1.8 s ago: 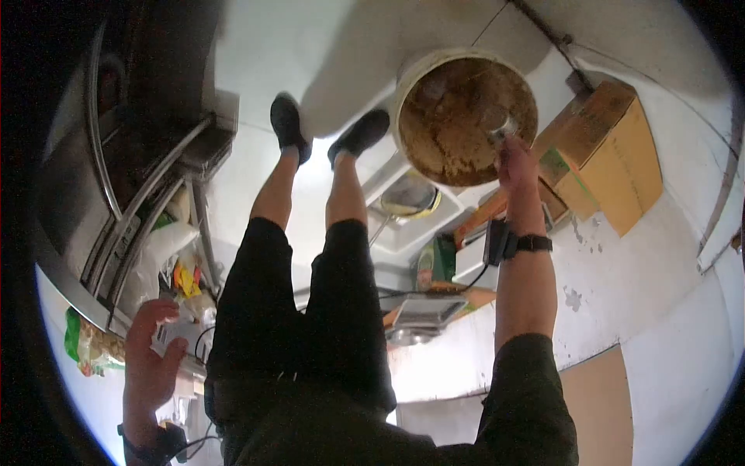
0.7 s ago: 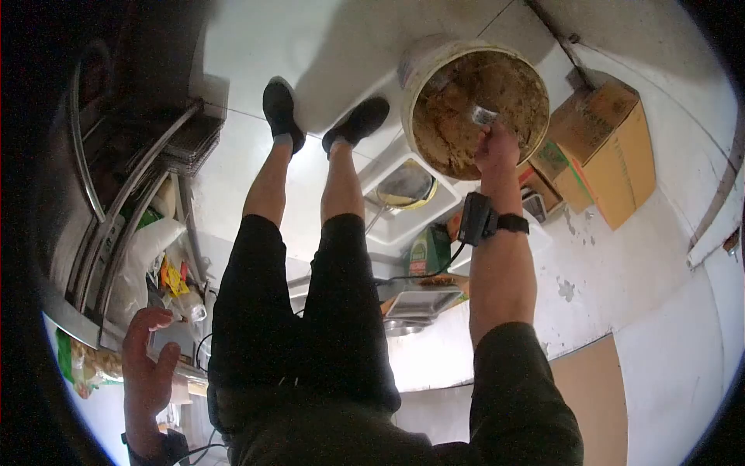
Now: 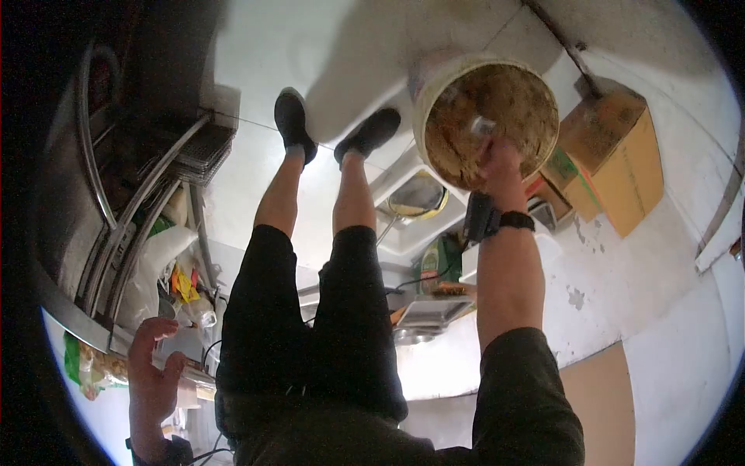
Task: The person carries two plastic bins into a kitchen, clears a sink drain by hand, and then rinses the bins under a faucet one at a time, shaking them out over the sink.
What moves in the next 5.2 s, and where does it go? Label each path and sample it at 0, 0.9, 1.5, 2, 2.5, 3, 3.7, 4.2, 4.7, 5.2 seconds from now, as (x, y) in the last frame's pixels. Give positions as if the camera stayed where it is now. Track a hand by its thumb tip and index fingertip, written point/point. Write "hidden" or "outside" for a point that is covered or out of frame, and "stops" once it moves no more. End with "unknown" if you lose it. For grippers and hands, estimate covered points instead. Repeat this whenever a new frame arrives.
round metal sink strainer: (482, 127) (478, 115) (468, 120) (459, 129) (465, 121) (507, 134) (559, 43) hidden hidden (106, 76)
left hand: (177, 360)/(170, 332) (179, 361)/(171, 333) (181, 373)/(172, 344) (186, 360)/(178, 329) (188, 375)/(179, 344) outside unknown
right hand: (480, 141)/(483, 137) (493, 131)/(491, 131) (490, 138)/(491, 139) (473, 130)/(474, 131) (493, 142)/(493, 136) (589, 214)/(596, 204) unknown

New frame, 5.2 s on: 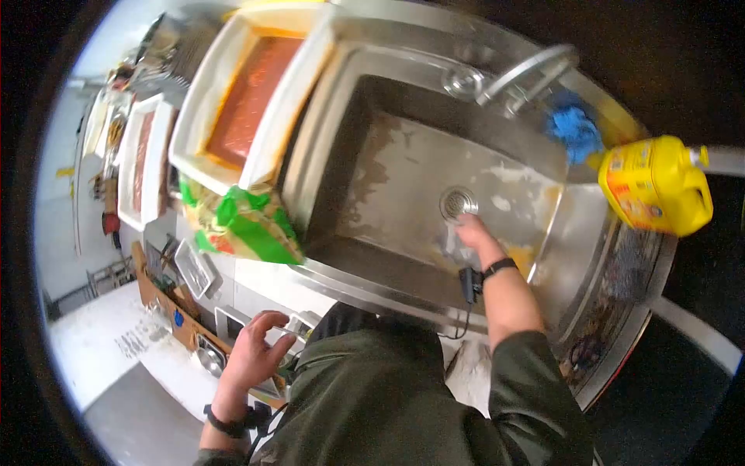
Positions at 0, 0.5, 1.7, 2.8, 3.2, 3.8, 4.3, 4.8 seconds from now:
white plastic bin of red sauce: (250, 96) (250, 96) (250, 96) (269, 119) (301, 115) (314, 93) stops
left hand: (289, 338)/(283, 322) (219, 329)/(217, 316) (188, 372)/(188, 366) (153, 292)/(155, 287) (174, 317)/(176, 313) (245, 432)/(247, 432) (252, 447)/(253, 446) (206, 424)/(207, 423)
right hand: (457, 227)/(458, 216) (441, 251)/(447, 247) (227, 255)/(237, 243) (192, 198)/(200, 193) (217, 219)/(227, 211) (285, 261)/(303, 258) (318, 284)/(323, 287) (306, 283)/(314, 284)

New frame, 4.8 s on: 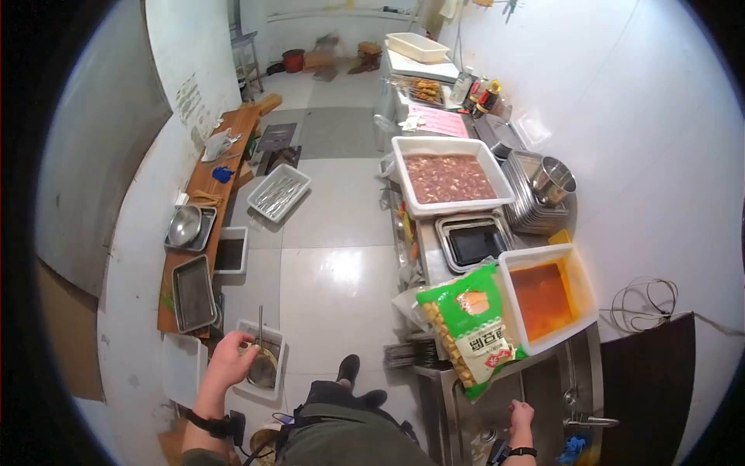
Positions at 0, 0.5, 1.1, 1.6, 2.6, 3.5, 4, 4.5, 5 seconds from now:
white plastic bin with orange stains: (417, 48) (417, 48) (417, 48) (417, 48) (417, 48) (438, 42) (396, 53) (294, 100) (261, 139)
left hand: (257, 349)/(250, 341) (283, 262)/(277, 256) (247, 127)/(246, 129) (284, 55)/(282, 55) (360, 10)/(359, 10) (395, 5)/(395, 5) (386, 6)/(387, 6) (370, 18)/(373, 20) (390, 44)/(392, 48)
right hand: (511, 402)/(509, 405) (521, 384)/(537, 381) (414, 116)/(426, 119) (387, 32)/(392, 33) (413, 12)/(413, 15) (422, 12)/(424, 15) (373, 11)/(375, 14) (306, 43)/(304, 47) (287, 65)/(286, 70)

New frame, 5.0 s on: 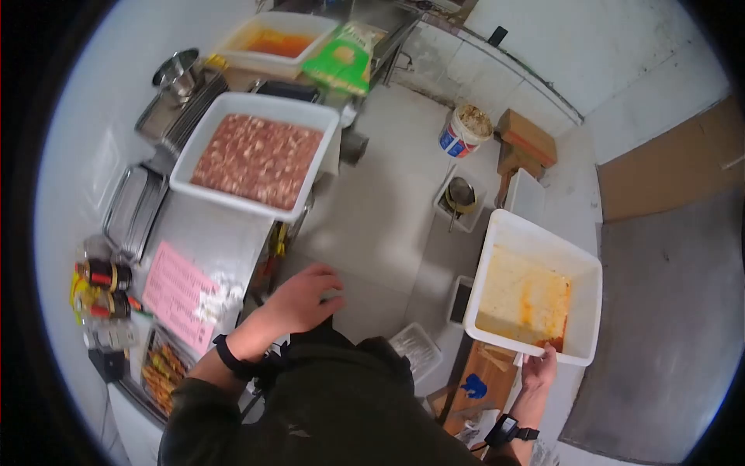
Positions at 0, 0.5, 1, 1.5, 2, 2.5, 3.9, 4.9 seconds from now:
white plastic bin with orange stains: (533, 290) (533, 131) (471, 34) (414, 18) (398, 22) (395, 25) (389, 25) (394, 11)
left hand: (343, 305)/(340, 292) (469, 76)/(463, 73) (454, 14)/(445, 15) outside outside outside outside outside
right hand: (549, 344)/(544, 342) (568, 126)/(563, 128) (504, 17)/(500, 19) outside outside outside outside outside

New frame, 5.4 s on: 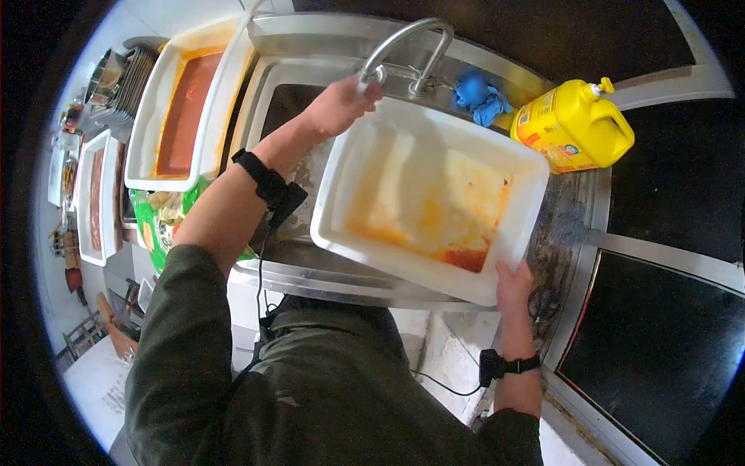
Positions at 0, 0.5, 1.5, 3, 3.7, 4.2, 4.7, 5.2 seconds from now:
white plastic bin with orange stains: (428, 198) (404, 162) (339, 181) (373, 163) (354, 156) (384, 155) (352, 173) (341, 183)
curved metal faucet spout: (407, 31) (407, 33) (407, 33) (447, 66) (436, 60) stops
left hand: (374, 99)/(374, 99) (290, 173)/(282, 162) (259, 225)/(261, 223) (306, 205)/(308, 191) (275, 202)/(279, 196) (300, 197)/(304, 192) (274, 218)/(278, 215) (275, 229)/(278, 226)
right hand: (499, 260)/(504, 250) (481, 219)/(486, 211) (437, 178)/(446, 165) (402, 125)/(404, 118) (437, 215)/(440, 210) (467, 213)/(468, 203) (451, 209)/(459, 197) (438, 93)/(442, 84)

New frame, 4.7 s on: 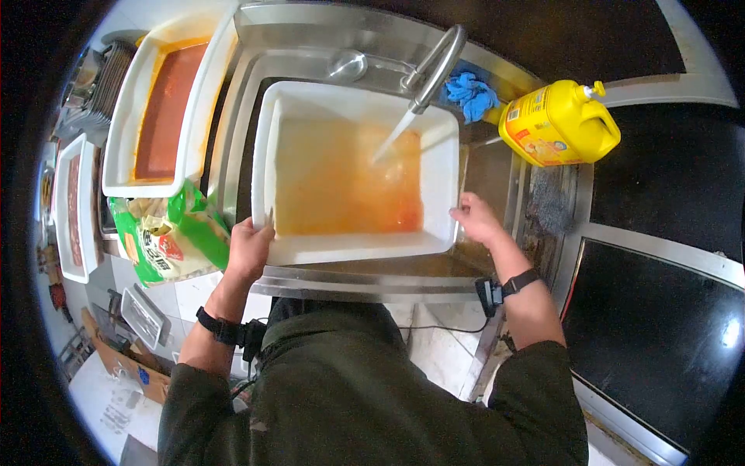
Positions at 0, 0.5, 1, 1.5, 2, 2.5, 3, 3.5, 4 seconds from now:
white plastic bin with orange stains: (353, 175) (340, 184) (342, 179) (352, 179) (376, 205) (496, 218) (559, 222) (575, 259) (549, 311)
left hand: (272, 227)/(275, 223) (272, 238)/(274, 235) (275, 228)/(275, 226) (281, 225)/(283, 221) (280, 233)/(282, 224) (432, 235)/(421, 218) (550, 221)/(531, 206) (579, 246)/(549, 231) (512, 281)/(495, 259)
right hand: (453, 208)/(459, 196) (438, 90)/(442, 81) (447, 85)/(450, 80) (457, 96)/(466, 85) (367, 276)/(379, 260) (481, 268)/(490, 264) (534, 263)/(549, 260) (543, 296)/(553, 290) (521, 347)/(540, 342)

